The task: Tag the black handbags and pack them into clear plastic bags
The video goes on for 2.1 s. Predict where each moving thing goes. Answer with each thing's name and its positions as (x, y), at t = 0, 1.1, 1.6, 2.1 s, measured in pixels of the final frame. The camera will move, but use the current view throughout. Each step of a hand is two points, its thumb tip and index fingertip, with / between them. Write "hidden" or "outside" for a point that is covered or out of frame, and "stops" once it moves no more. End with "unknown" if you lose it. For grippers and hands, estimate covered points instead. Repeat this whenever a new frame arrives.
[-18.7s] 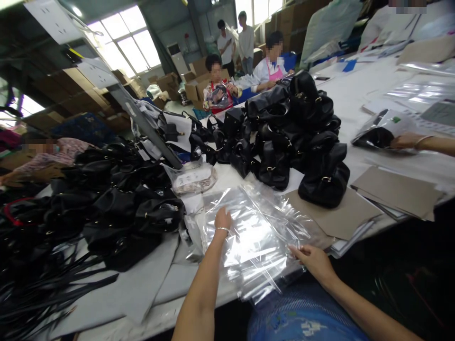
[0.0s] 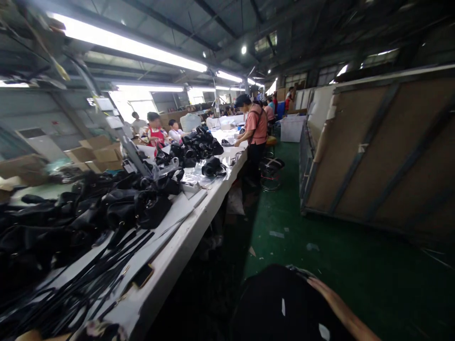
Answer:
black padded stool: (284, 308) (268, 186) stops
right hand: (312, 280)/(306, 278) (276, 174)/(274, 177) (271, 176)/(271, 180) (269, 173)/(274, 176)

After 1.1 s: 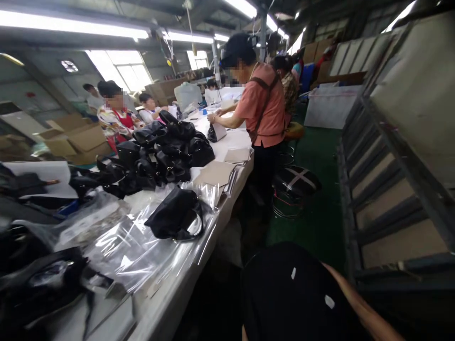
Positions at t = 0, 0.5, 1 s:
black padded stool: (299, 298) (290, 260) (288, 246)
right hand: (326, 269)/(317, 265) (299, 228)/(296, 231) (295, 219)/(302, 222)

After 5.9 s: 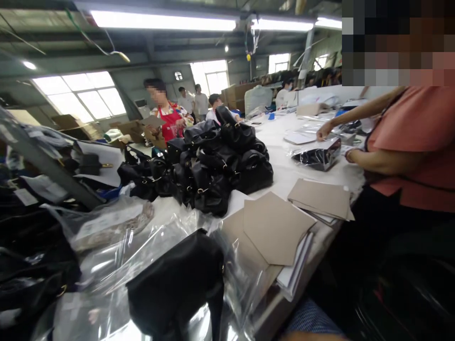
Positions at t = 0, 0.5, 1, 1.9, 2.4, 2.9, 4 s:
white and tan cardboard sheet: (320, 198) (320, 198) (320, 198) (330, 198) (331, 192) (329, 179) (163, 296)

